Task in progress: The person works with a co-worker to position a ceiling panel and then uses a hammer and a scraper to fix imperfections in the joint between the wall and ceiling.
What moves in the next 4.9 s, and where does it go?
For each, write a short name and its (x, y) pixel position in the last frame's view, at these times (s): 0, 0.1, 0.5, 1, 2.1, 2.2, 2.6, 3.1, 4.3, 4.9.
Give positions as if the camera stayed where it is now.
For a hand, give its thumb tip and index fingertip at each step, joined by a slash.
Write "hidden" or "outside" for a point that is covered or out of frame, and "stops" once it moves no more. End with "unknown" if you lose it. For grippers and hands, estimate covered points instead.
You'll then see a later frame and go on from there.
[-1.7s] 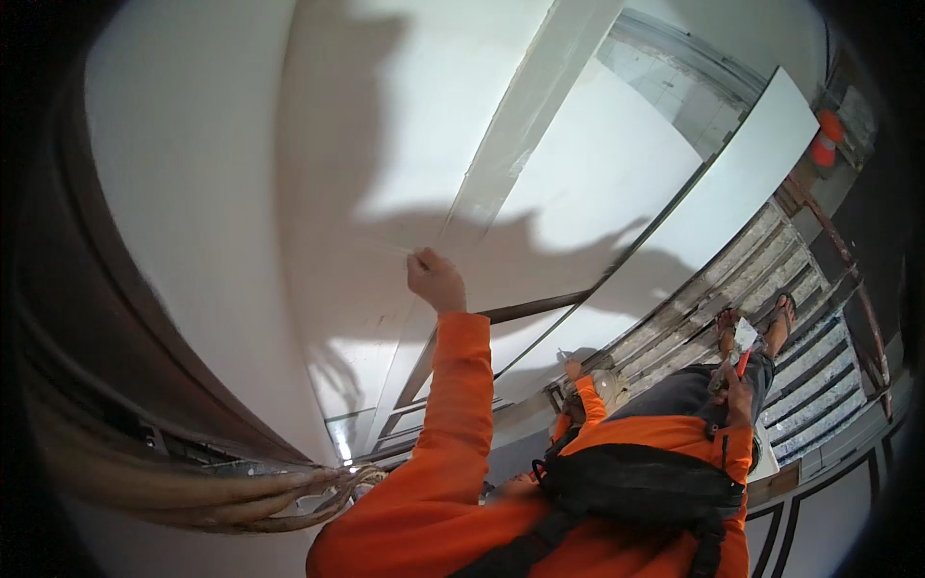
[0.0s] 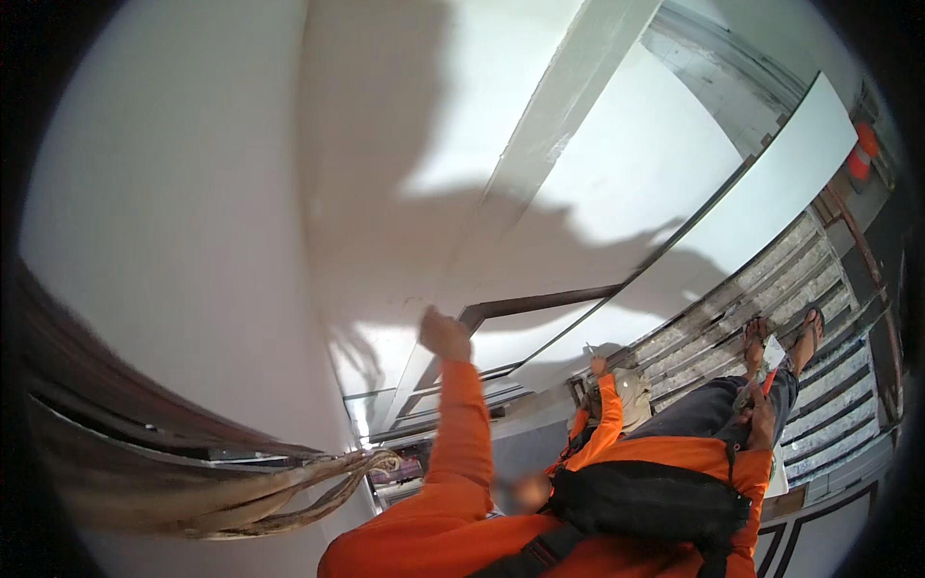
claw hammer with orange handle: (767, 383) (770, 384) (770, 386) (769, 381) (776, 362) (776, 326) (704, 199) (778, 282) (730, 167) (680, 98)
scraper with grey and yellow handle: (762, 371) (764, 376) (765, 376) (764, 372) (769, 352) (762, 314) (669, 222) (453, 105) (405, 41) (429, 0)
left hand: (438, 297)/(442, 304) (467, 304)/(467, 309) (629, 358)/(620, 363) (526, 128)/(508, 120) (423, 142)/(444, 136) (554, 200)/(568, 194) (693, 238)/(702, 237) (439, 95)/(444, 83) (397, 28)/(401, 29) outside
right hand: (756, 383)/(746, 392) (756, 384)/(747, 393) (759, 383)/(746, 392) (757, 382)/(746, 391) (756, 370)/(752, 377) (748, 351)/(751, 354) (714, 284)/(721, 258) (785, 323)/(772, 316) (743, 227)/(724, 204) (728, 118)/(693, 123)

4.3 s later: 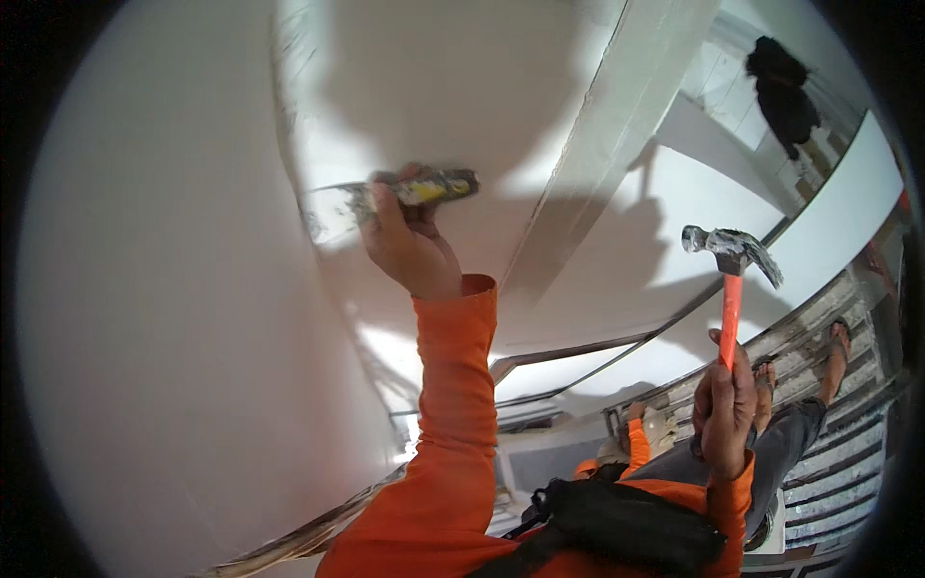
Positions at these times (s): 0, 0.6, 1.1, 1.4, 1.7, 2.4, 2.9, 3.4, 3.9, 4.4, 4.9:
claw hammer with orange handle: (731, 296) (681, 229) (614, 180) (630, 131) (633, 107) (573, 130) (558, 95) (581, 141) (557, 145) (665, 138) (626, 148)
scraper with grey and yellow handle: (393, 195) (398, 172) (389, 159) (385, 131) (367, 116) (371, 135) (356, 149) (352, 144) (352, 161) (450, 200) (383, 158)
left hand: (380, 191)/(390, 173) (356, 174)/(369, 148) (339, 169)/(357, 137) (327, 146)/(350, 113) (308, 135)/(335, 97) (316, 147)/(333, 129) (307, 161)/(321, 135) (302, 161)/(319, 132) (306, 175)/(320, 148) (418, 195)/(426, 180) (338, 158)/(333, 145)
right hand: (724, 367)/(715, 335) (720, 277)/(691, 260) (659, 240)/(626, 224) (672, 194)/(630, 202) (666, 178)/(623, 189) (635, 192)/(609, 224) (618, 146)/(599, 199) (625, 209)/(610, 247) (611, 201)/(602, 259) (663, 219)/(647, 242) (644, 215)/(629, 252)

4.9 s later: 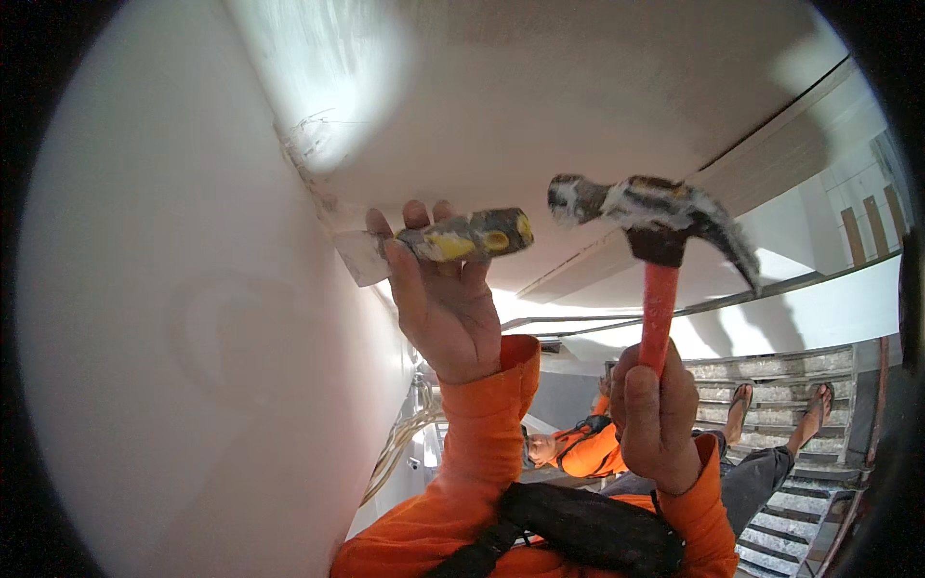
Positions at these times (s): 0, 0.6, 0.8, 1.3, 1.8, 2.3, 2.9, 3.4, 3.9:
claw hammer with orange handle: (661, 283) (596, 277) (629, 262) (728, 300) (619, 271) (548, 299) (571, 336) (645, 325) (746, 346)
scraper with grey and yellow handle: (431, 244) (417, 237) (410, 235) (403, 237) (397, 240) (394, 251) (400, 283) (449, 304) (411, 276)
left hand: (387, 254)/(378, 213) (361, 261)/(373, 224) (361, 256)/(369, 224) (351, 256)/(357, 225) (345, 266)/(349, 234) (350, 267)/(355, 238) (369, 291)/(379, 267) (413, 303)/(425, 272) (368, 284)/(371, 257)
right hand: (638, 373)/(622, 375) (610, 373)/(602, 388) (582, 374)/(584, 385) (603, 376)/(591, 388) (583, 380)/(581, 398) (583, 400)/(571, 404) (565, 394)/(566, 394) (610, 404)/(603, 408) (614, 406)/(606, 411)

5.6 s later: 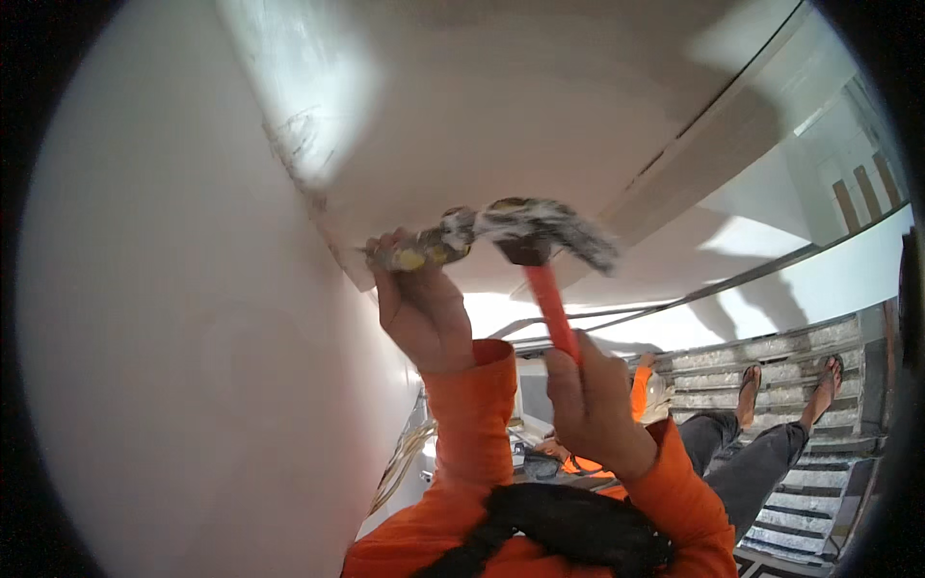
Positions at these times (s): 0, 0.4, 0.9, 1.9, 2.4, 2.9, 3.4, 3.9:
claw hammer with orange handle: (541, 280) (526, 311) (631, 317) (640, 326) (740, 327) (732, 323) (710, 332) (620, 308)
scraper with grey and yellow handle: (409, 254) (384, 266) (444, 314) (413, 277) (401, 281) (397, 269) (389, 276) (387, 282)
left hand: (366, 272)/(370, 246) (360, 284)/(360, 259) (409, 312)/(424, 288) (374, 285)/(378, 254) (360, 287)/(368, 261) (355, 285)/(362, 258) stops
right hand: (547, 378)/(560, 385) (547, 376)/(548, 365) (592, 385)/(585, 392) (591, 393)/(587, 399) (648, 385)/(623, 395) (580, 391)/(570, 393) (570, 389)/(566, 394) (556, 392)/(550, 394)

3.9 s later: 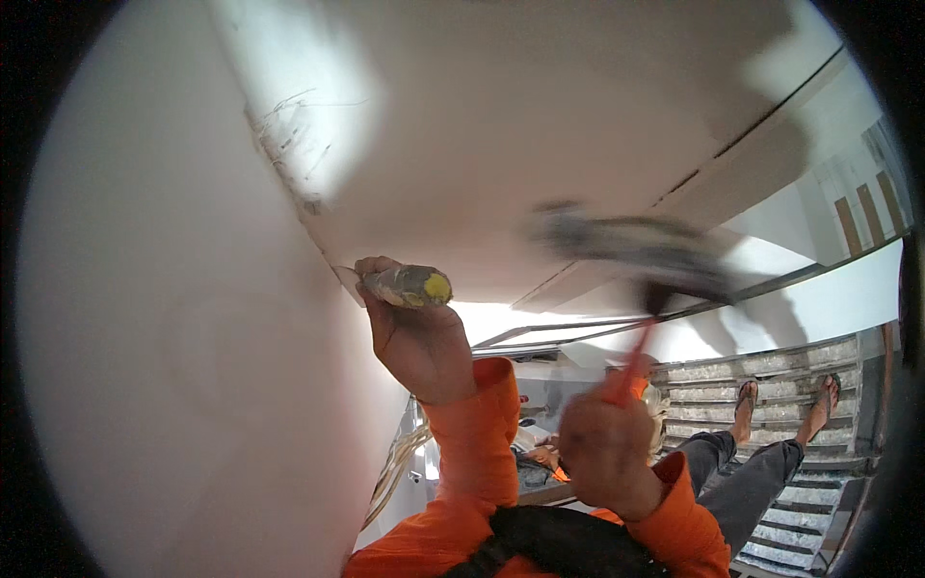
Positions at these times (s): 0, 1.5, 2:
claw hammer with orange handle: (646, 324) (612, 313) (719, 410)
scraper with grey and yellow handle: (393, 285) (517, 357) (662, 419)
left hand: (363, 285)/(365, 257) (484, 341)/(514, 337) (349, 270)/(377, 251)
right hand: (578, 411)/(568, 411) (556, 415)/(582, 369) (668, 454)/(679, 435)

